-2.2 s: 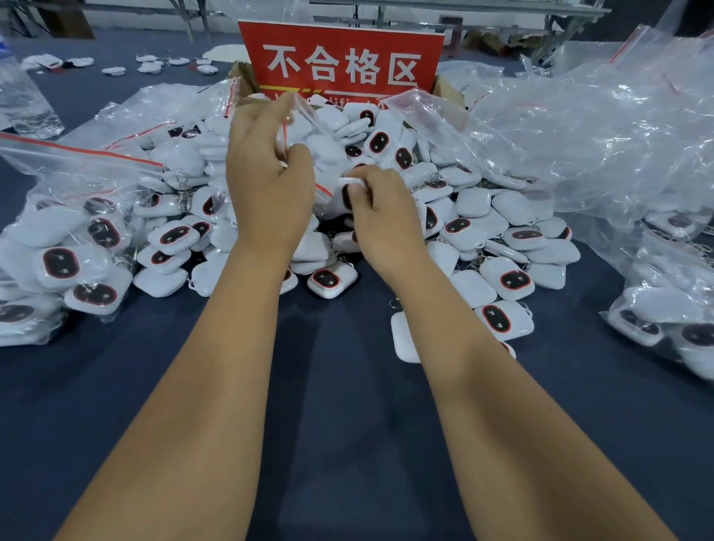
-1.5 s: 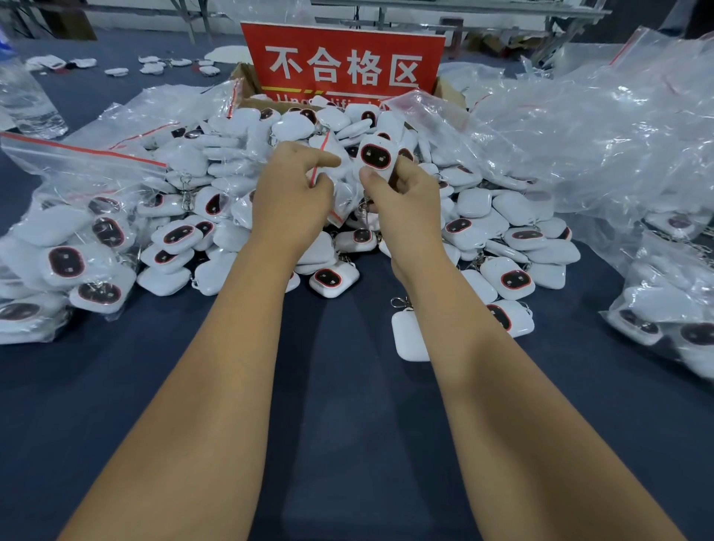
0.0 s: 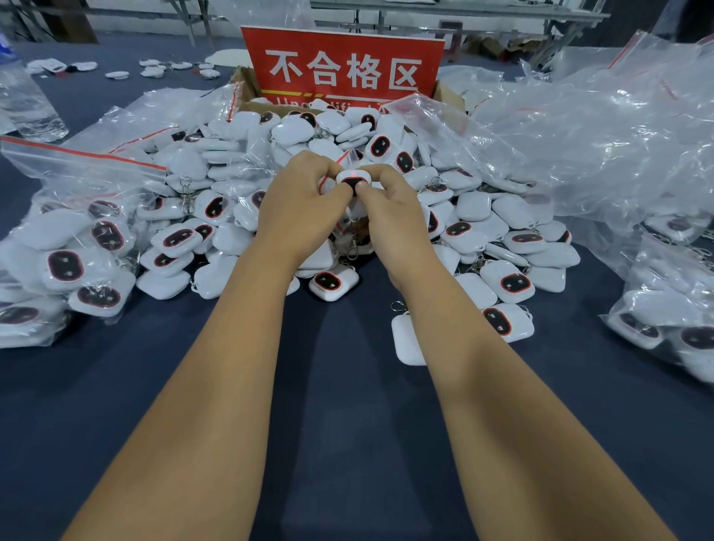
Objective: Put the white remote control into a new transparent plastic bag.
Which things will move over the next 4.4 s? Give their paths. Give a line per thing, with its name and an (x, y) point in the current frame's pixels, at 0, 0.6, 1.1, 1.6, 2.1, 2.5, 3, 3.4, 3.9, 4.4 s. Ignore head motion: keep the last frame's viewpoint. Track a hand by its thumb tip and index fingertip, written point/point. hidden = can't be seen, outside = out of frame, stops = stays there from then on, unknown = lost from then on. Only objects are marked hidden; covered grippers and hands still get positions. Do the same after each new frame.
clear zip bag with red seal: (279, 190) (280, 190) (281, 190) (293, 185) (289, 187) (289, 182) (291, 173) (293, 174) (291, 179) (280, 200)
white keychain remote: (354, 183) (354, 183) (356, 185) (404, 164) (366, 173) hidden hidden hidden hidden hidden
white keychain remote: hidden hidden hidden hidden hidden hidden (333, 228) (326, 235) (375, 181) (382, 167)
left hand: (347, 183)/(352, 186) (346, 185)/(350, 185) (349, 186)/(354, 186) (340, 202)/(353, 141) (353, 195)/(356, 131) (341, 174)/(343, 116) (290, 179)/(272, 109) (295, 173)/(286, 123) (301, 170)/(323, 145) (332, 181)/(348, 160)
right hand: (359, 186)/(344, 179) (358, 191)/(345, 181) (353, 195)/(346, 182) (400, 169)/(410, 159) (361, 185)/(371, 164) (350, 166)/(349, 188) (315, 236)/(319, 240) (310, 241)/(309, 224) (364, 178)/(372, 161) (389, 169)/(366, 183)

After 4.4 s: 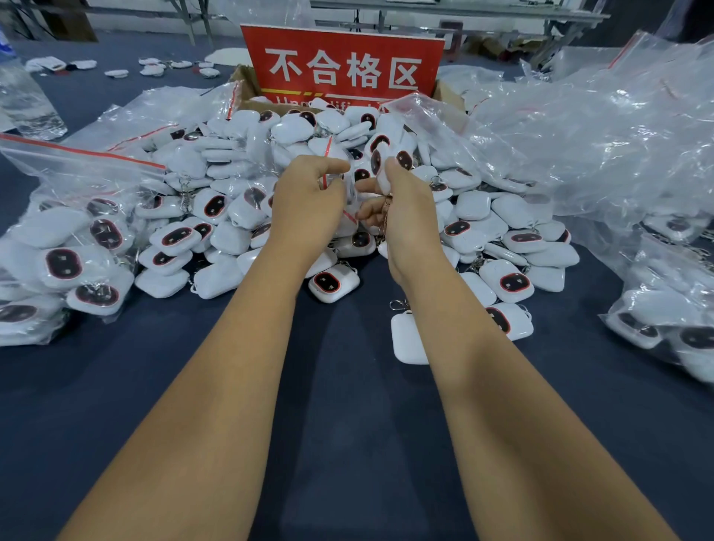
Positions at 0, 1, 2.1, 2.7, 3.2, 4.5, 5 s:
clear zip bag with red seal: (279, 199) (275, 201) (276, 197) (276, 197) (274, 196) (280, 179) (270, 155)
white keychain remote: (382, 166) (362, 175) (359, 183) (358, 181) (379, 175) hidden hidden
left hand: (331, 179)/(347, 158) (343, 172)/(358, 180) (343, 185)/(360, 188) (348, 180)/(356, 190) (334, 191)/(356, 169) (286, 186)/(263, 124) (290, 159)/(251, 94)
right hand: (389, 168)/(365, 182) (361, 189)/(356, 181) (364, 184)/(353, 176) (360, 186)/(350, 174) (384, 174)/(377, 167) (397, 184)/(385, 160) (336, 227)/(350, 207)

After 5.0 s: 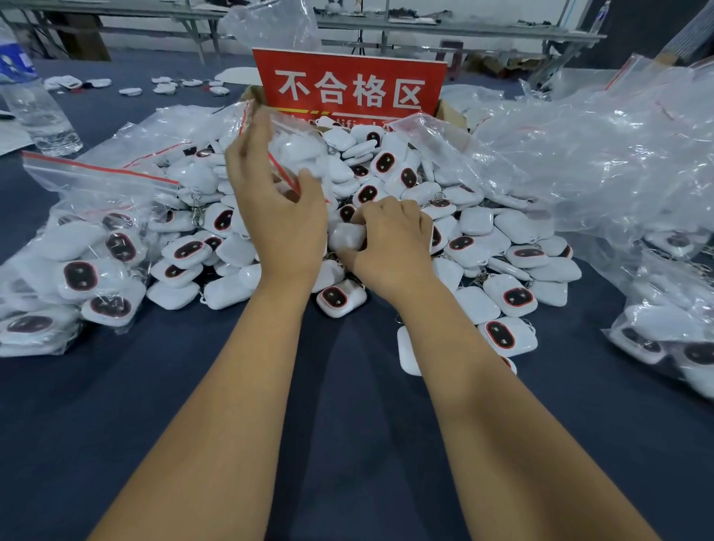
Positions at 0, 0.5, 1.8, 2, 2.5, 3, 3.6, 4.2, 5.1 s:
clear zip bag with red seal: (281, 173) (280, 202) stops
white keychain remote: (348, 235) (370, 198) (359, 197) (363, 197) (363, 198) (361, 199) (362, 200) (365, 196) (356, 184)
left hand: (300, 176)/(265, 116) (320, 217)/(340, 187) (340, 188)/(355, 180) (348, 193)/(362, 190) (346, 197)/(357, 206) (350, 198)/(358, 208) (353, 200)/(358, 212) (350, 195)/(360, 196) (358, 203)/(329, 148)
right hand: (343, 242)/(356, 222) (386, 218)/(362, 187) (361, 214)/(357, 192) (366, 213)/(363, 194) (360, 213)/(360, 198) (365, 204)/(358, 199) (365, 204)/(357, 198) (368, 198)/(363, 194) (356, 192)/(366, 189)

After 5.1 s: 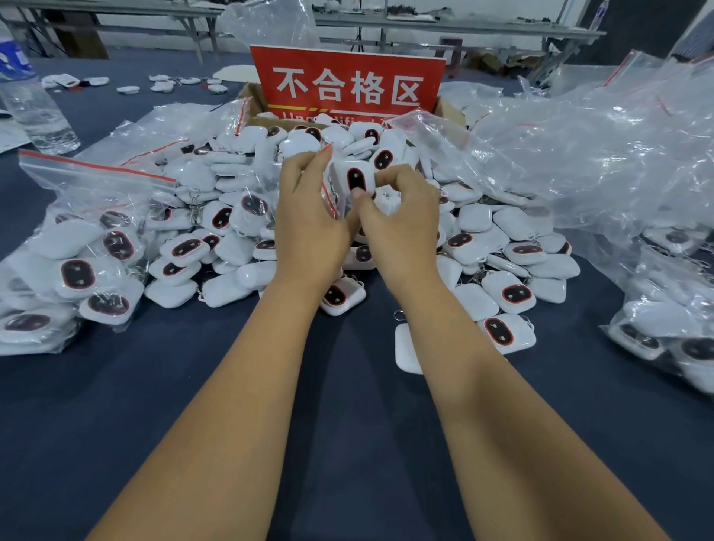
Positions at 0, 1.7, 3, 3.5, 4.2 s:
clear zip bag with red seal: (277, 201) (209, 170) (254, 218) stops
white keychain remote: hidden (319, 245) (356, 196) stops
left hand: (357, 200)/(327, 145) (252, 168)/(223, 84) (343, 182)/(358, 197) (339, 184)/(343, 217) (342, 194)/(345, 204)
right hand: (354, 189)/(364, 186) (307, 251)/(306, 232) (351, 192)/(364, 190) (352, 216)/(353, 197) (346, 219)/(350, 199)

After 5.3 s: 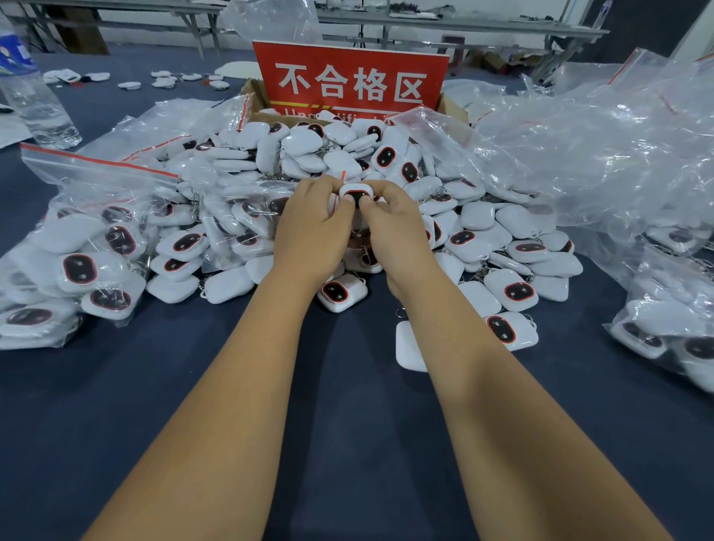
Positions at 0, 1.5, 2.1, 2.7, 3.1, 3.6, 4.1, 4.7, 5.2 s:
clear zip bag with red seal: (259, 214) (254, 209) (256, 207) (250, 199) (253, 202) (258, 208) (259, 214) stops
white keychain remote: (356, 196) (359, 175) hidden hidden hidden hidden hidden hidden hidden
white keychain remote: hidden (322, 267) (322, 267) (317, 261) (340, 218) (381, 193) (376, 187) (363, 193) (360, 198)
left hand: (344, 194)/(349, 195) (319, 176)/(338, 165) (300, 162)/(316, 151) (273, 170)/(272, 155) (274, 188)/(295, 165) (306, 188)/(322, 159) (330, 189)/(342, 170) (345, 188)/(357, 180) (343, 192)/(353, 197)
right hand: (362, 198)/(351, 190) (358, 187)/(371, 179) (340, 206)/(329, 192) (296, 284)/(311, 251) (328, 197)/(339, 229) (364, 196)/(369, 194) (365, 200)/(365, 186) (355, 211)/(352, 189) (360, 204)/(344, 192)

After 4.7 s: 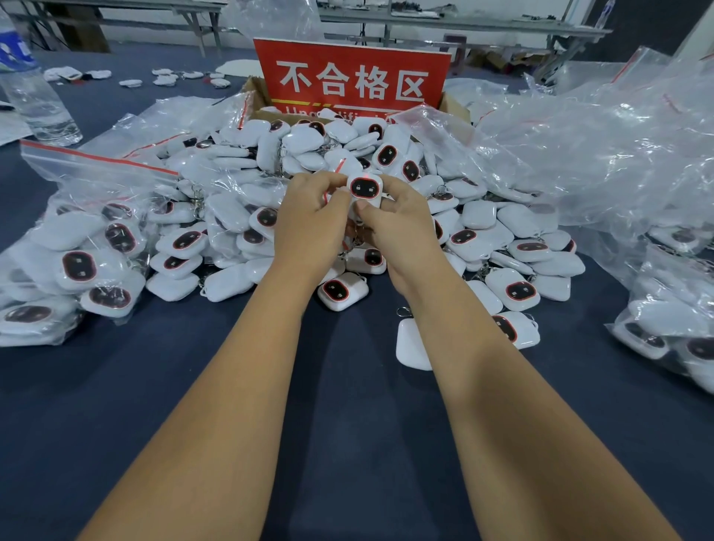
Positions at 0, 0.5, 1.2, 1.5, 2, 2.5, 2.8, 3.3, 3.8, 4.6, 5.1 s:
white keychain remote: (364, 192) (361, 196) (359, 193) (359, 193) (358, 189) (382, 169) (362, 182) (342, 196) hidden hidden hidden
white keychain remote: (329, 269) (329, 269) (329, 269) (329, 269) (329, 269) (329, 269) (329, 269) (329, 269) (329, 269) (319, 271) (346, 224)
left hand: (346, 187)/(358, 178) (343, 190)/(354, 196) (349, 189)/(353, 190) (350, 190)/(355, 193) (342, 182)/(353, 187) (326, 183)/(309, 149) (321, 176)/(328, 155) (325, 163)/(333, 140) (326, 169)/(341, 152) (269, 177)/(282, 154) (269, 182)/(290, 158)
right hand: (355, 210)/(353, 187) (361, 203)/(345, 190) (362, 204)/(343, 188) (363, 205)/(343, 186) (358, 200)/(347, 190) (374, 181)/(381, 169) (355, 193)/(365, 180) (334, 202)/(326, 210) (336, 220)/(317, 216) (308, 281)/(316, 259) (333, 192)/(347, 227)

